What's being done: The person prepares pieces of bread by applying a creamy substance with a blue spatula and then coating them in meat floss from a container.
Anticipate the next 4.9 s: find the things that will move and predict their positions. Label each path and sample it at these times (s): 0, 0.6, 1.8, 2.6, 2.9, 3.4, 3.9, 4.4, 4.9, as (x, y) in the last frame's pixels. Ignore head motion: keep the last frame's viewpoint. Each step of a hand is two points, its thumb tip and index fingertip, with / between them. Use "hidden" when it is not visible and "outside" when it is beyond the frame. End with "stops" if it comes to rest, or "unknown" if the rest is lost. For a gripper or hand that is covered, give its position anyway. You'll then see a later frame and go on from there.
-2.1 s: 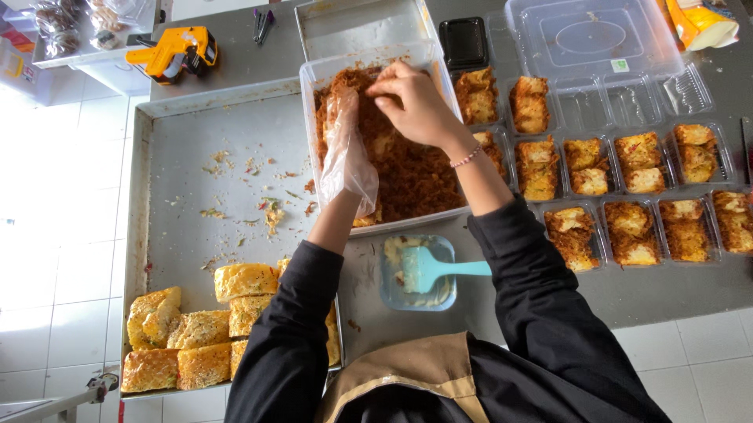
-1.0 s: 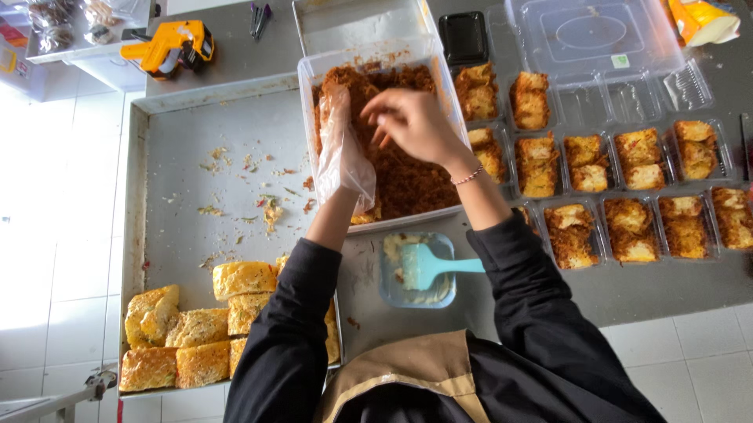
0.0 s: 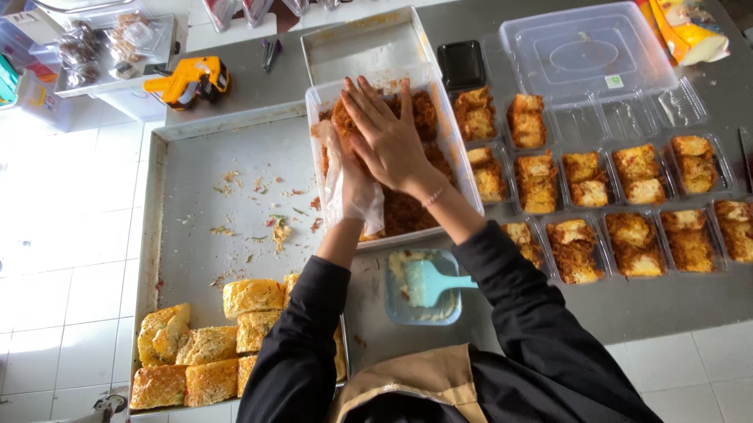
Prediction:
floss-coated bread piece: (355, 127) (348, 130) (362, 134) (357, 133) (362, 127) (385, 122) (382, 141) (353, 145) (357, 146)
left hand: (335, 148)/(341, 129) (358, 166)/(335, 122) (357, 151)/(344, 119) (347, 141)/(355, 123) (344, 138)/(358, 119) (333, 124)/(345, 112) (396, 135)/(385, 112) (326, 130)/(349, 116) (359, 157)/(352, 130)
right hand: (347, 140)/(342, 95) (409, 136)/(410, 119) (370, 103)/(360, 98) (366, 120)/(367, 118) (357, 150)/(349, 134) (379, 139)/(412, 92) (401, 126)/(381, 115) (392, 167)/(395, 158) (416, 146)/(425, 147)

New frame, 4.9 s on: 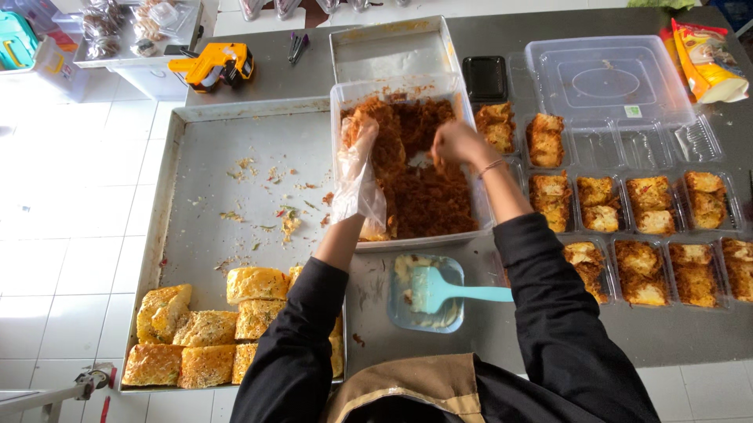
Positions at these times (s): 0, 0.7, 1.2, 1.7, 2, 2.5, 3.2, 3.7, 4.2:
floss-coated bread piece: (380, 141) (401, 143) (400, 147) (395, 131) (399, 137) (400, 138) (389, 136) stops
left hand: (381, 153)/(376, 125) (379, 129)/(385, 118) (379, 126)/(398, 120) (378, 125)/(387, 111) (392, 127)/(400, 121) (379, 126)/(390, 112) (365, 132)/(381, 117) (376, 132)/(382, 116) (376, 140)/(381, 118)
right hand: (434, 150)/(443, 152) (400, 108)/(392, 100) (400, 117)/(392, 111) (394, 154)/(388, 139) (401, 142)/(405, 124) (432, 108)/(427, 93) (390, 171)/(399, 164) (383, 130)/(390, 109) (388, 136)/(376, 107)

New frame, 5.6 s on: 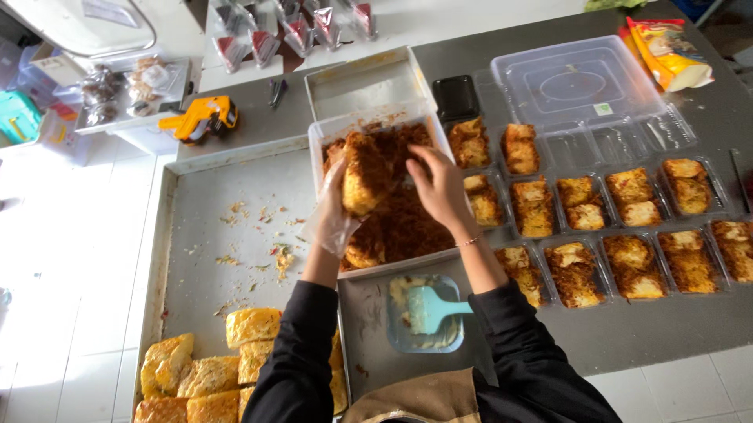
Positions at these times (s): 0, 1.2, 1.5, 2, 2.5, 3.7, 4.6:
floss-coated bread piece: (365, 173) (403, 152) (487, 132) (573, 132) (564, 148) stops
floss-coated bread piece: (364, 246) (364, 246) (364, 246) (364, 246) (364, 246) (385, 231) (379, 222)
left hand: (343, 158)/(356, 149) (349, 155)/(378, 139) (338, 158)/(362, 143) (295, 180)/(309, 167) (378, 250)/(365, 177) (387, 227)/(370, 190) (355, 214)/(358, 202)
right hand: (408, 158)/(413, 150) (383, 180)/(414, 114) (484, 138)/(478, 118) (560, 140)/(589, 107) (444, 176)/(450, 164) (393, 207)/(402, 202) (377, 220)/(375, 199)

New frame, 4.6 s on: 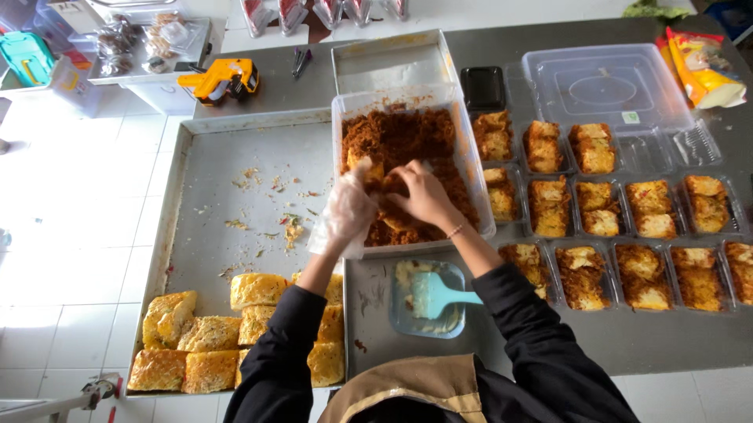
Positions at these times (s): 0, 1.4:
left hand: (371, 190)/(374, 178) (392, 182)/(394, 163)
right hand: (391, 198)/(391, 177) (433, 178)/(439, 167)

